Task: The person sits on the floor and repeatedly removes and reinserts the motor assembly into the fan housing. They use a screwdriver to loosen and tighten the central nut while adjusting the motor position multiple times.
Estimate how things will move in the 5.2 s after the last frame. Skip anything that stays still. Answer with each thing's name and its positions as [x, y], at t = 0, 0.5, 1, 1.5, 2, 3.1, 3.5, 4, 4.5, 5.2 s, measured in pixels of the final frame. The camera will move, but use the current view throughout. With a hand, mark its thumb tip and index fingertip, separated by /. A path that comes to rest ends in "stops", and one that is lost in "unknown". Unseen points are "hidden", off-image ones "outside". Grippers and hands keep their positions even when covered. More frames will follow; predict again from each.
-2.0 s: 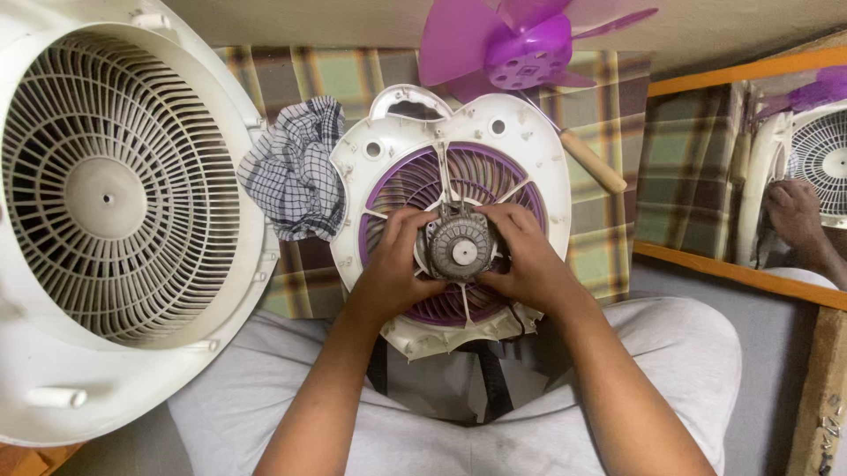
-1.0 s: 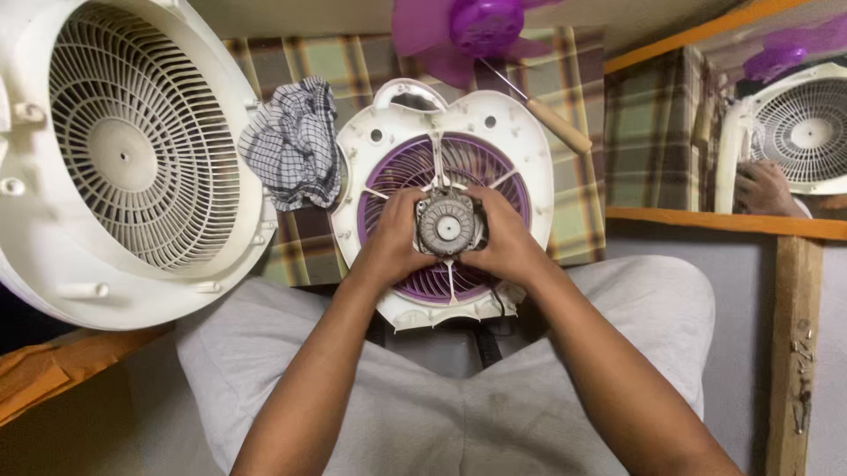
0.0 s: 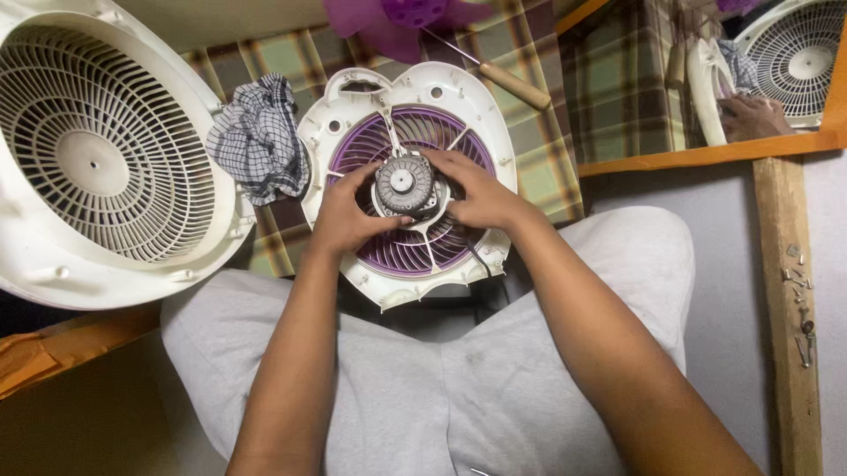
gray metal fan motor: [405, 184] [407, 185] [413, 191] [410, 189] [412, 187] [442, 155] [439, 165] [434, 172] [467, 143] [465, 147]
left hand: [408, 225]/[384, 163] [413, 223]/[384, 164] [404, 226]/[388, 166] [402, 238]/[379, 163] [410, 235]/[373, 163] [410, 219]/[380, 166] [401, 215]/[379, 167] [392, 213]/[374, 171] [392, 220]/[369, 184] [392, 223]/[370, 186]
right hand: [452, 206]/[418, 151] [425, 189]/[420, 152] [431, 201]/[425, 159] [428, 229]/[410, 143] [421, 230]/[403, 153] [433, 203]/[453, 118] [433, 214]/[445, 132] [436, 218]/[439, 141] [496, 132]/[467, 119] [496, 119]/[455, 119]

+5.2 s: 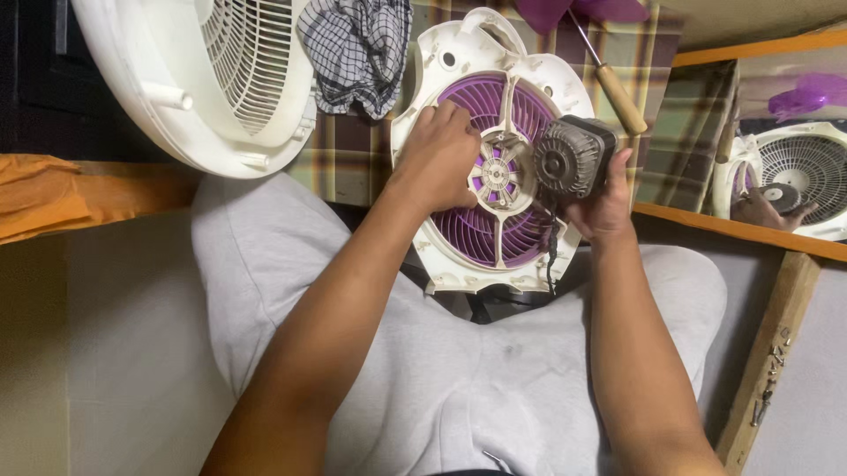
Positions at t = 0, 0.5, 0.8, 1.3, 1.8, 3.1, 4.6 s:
gray metal fan motor: [573, 159] [567, 157] [561, 163] [578, 159] [606, 156] [536, 182] [569, 184]
left hand: [468, 202]/[463, 154] [463, 201]/[464, 150] [447, 186]/[463, 139] [446, 197]/[460, 140] [446, 201]/[458, 139] [452, 199]/[468, 126] [505, 148]/[497, 160]
right hand: [634, 148]/[568, 126] [622, 162]/[566, 130] [597, 172]/[569, 139] [637, 171]/[582, 131] [672, 154]/[587, 129] [510, 205]/[549, 146] [635, 192]/[536, 165]

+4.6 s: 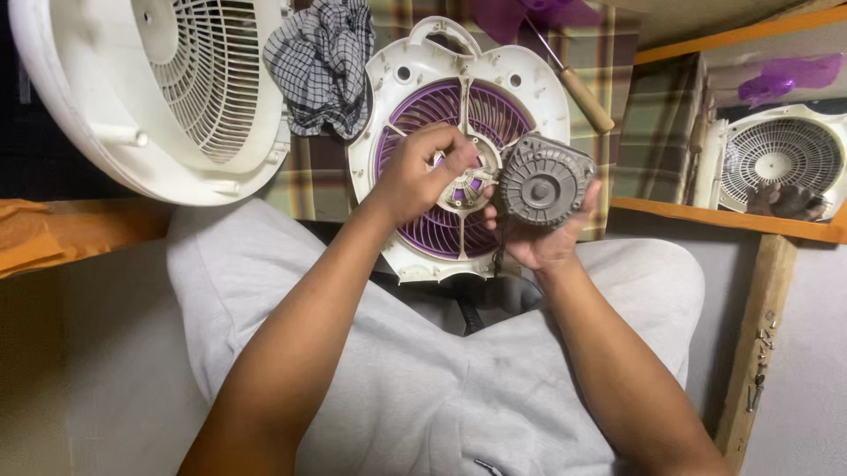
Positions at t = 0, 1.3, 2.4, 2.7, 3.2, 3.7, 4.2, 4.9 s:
gray metal fan motor: [544, 181] [532, 177] [551, 170] [549, 170] [529, 176] [520, 181] [498, 182] [488, 183]
left hand: [474, 152]/[469, 164] [482, 154]/[482, 152] [497, 180]/[509, 148] [499, 174]/[510, 146] [473, 137]/[492, 147] [470, 134]/[479, 160] [466, 129]/[481, 144] [478, 135]/[484, 153]
right hand: [607, 185]/[511, 165] [590, 175]/[497, 171] [568, 171]/[513, 165] [555, 170]/[511, 162] [575, 184]/[512, 149] [537, 200]/[515, 155] [471, 219]/[519, 151] [472, 217]/[534, 131]

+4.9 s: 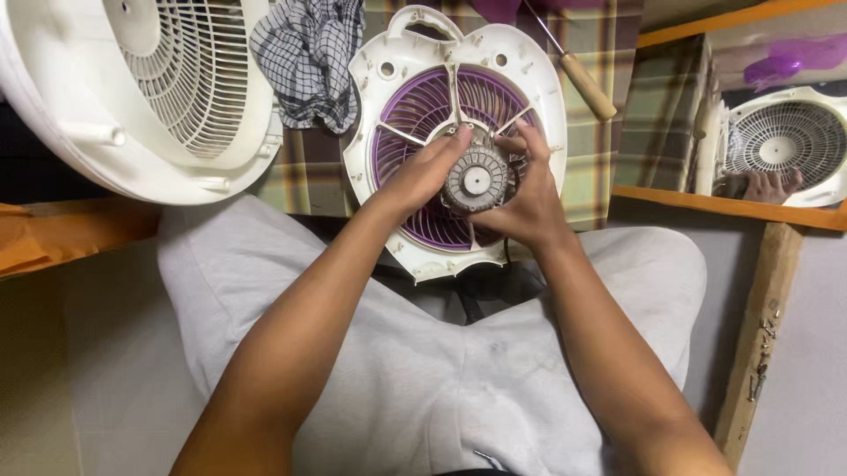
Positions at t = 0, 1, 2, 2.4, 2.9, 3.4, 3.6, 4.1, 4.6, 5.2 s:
gray metal fan motor: [476, 176] [490, 150] [464, 163] [463, 165] [465, 173] [459, 161] [459, 161] [463, 154] [463, 153] [470, 160]
left hand: [462, 127]/[473, 145] [431, 154]/[440, 117] [421, 152]/[447, 123] [419, 150]/[448, 123] [452, 178]/[438, 127] [450, 191]/[437, 123] [447, 190]/[432, 126] [459, 183]/[437, 123] [453, 179]/[440, 114] [456, 187]/[444, 126]
right hand: [463, 211]/[520, 120] [467, 187]/[554, 94] [447, 199]/[492, 138] [445, 208]/[490, 139] [483, 225]/[513, 151] [477, 195]/[492, 164] [479, 193]/[492, 162] [489, 180]/[495, 157] [484, 183]/[496, 151] [476, 201]/[497, 138]

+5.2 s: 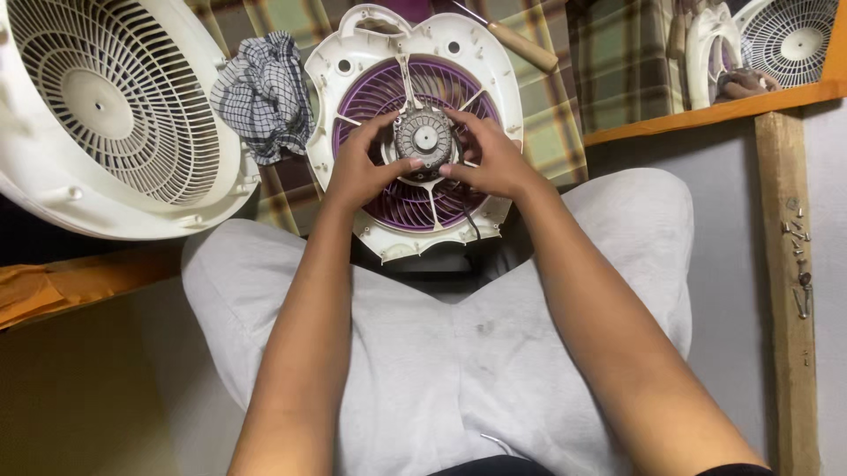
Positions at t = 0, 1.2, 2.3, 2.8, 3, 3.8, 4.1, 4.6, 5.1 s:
left hand: [418, 166]/[395, 115] [362, 177]/[346, 164] [391, 132]/[319, 98] [402, 159]/[316, 105] [404, 158]/[317, 104] [403, 159]/[320, 107] [405, 161]/[324, 108] [402, 153]/[319, 78] [400, 166]/[397, 121]
right hand: [440, 175]/[445, 111] [432, 183]/[434, 113] [429, 180]/[420, 117] [426, 188]/[418, 108] [420, 183]/[435, 91] [428, 193]/[418, 112] [428, 190]/[415, 109] [424, 185]/[416, 105] [419, 187]/[413, 109]

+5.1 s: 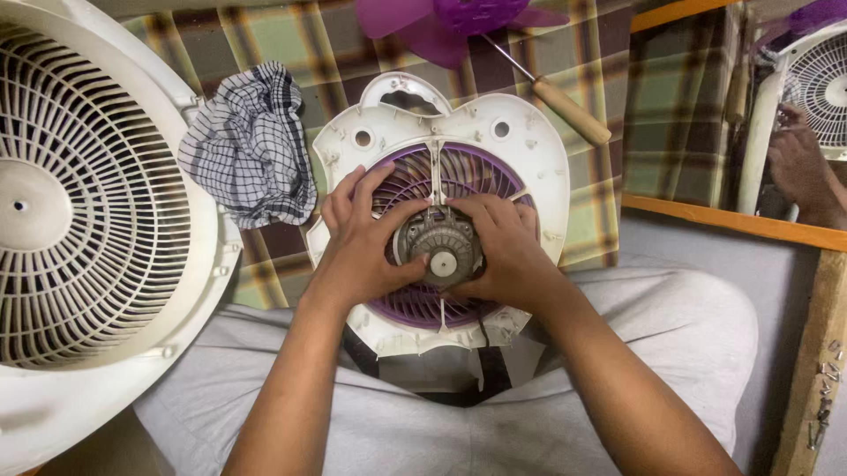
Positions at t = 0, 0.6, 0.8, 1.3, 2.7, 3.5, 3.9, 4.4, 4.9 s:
gray metal fan motor: [441, 250] [445, 249] [448, 248] [451, 242] [460, 233] [503, 283] [525, 235] [766, 212] outside
white fan housing with purple grille: [441, 230] [441, 230] [441, 230] [441, 230] [459, 235] [437, 260] [437, 260] [434, 205] [428, 228]
left hand: [424, 268]/[425, 211] [432, 290]/[435, 214] [430, 286]/[439, 220] [440, 285]/[443, 210] [451, 284]/[446, 215] [514, 333]/[480, 334] [466, 329]/[401, 318] [416, 260]/[382, 189] [394, 269]/[390, 195]
right hand: [447, 302]/[450, 204] [473, 280]/[462, 214] [476, 278]/[465, 211] [477, 281]/[471, 205] [485, 252]/[485, 204] [485, 311]/[513, 226] [530, 261]/[555, 200] outside/[744, 154] outside

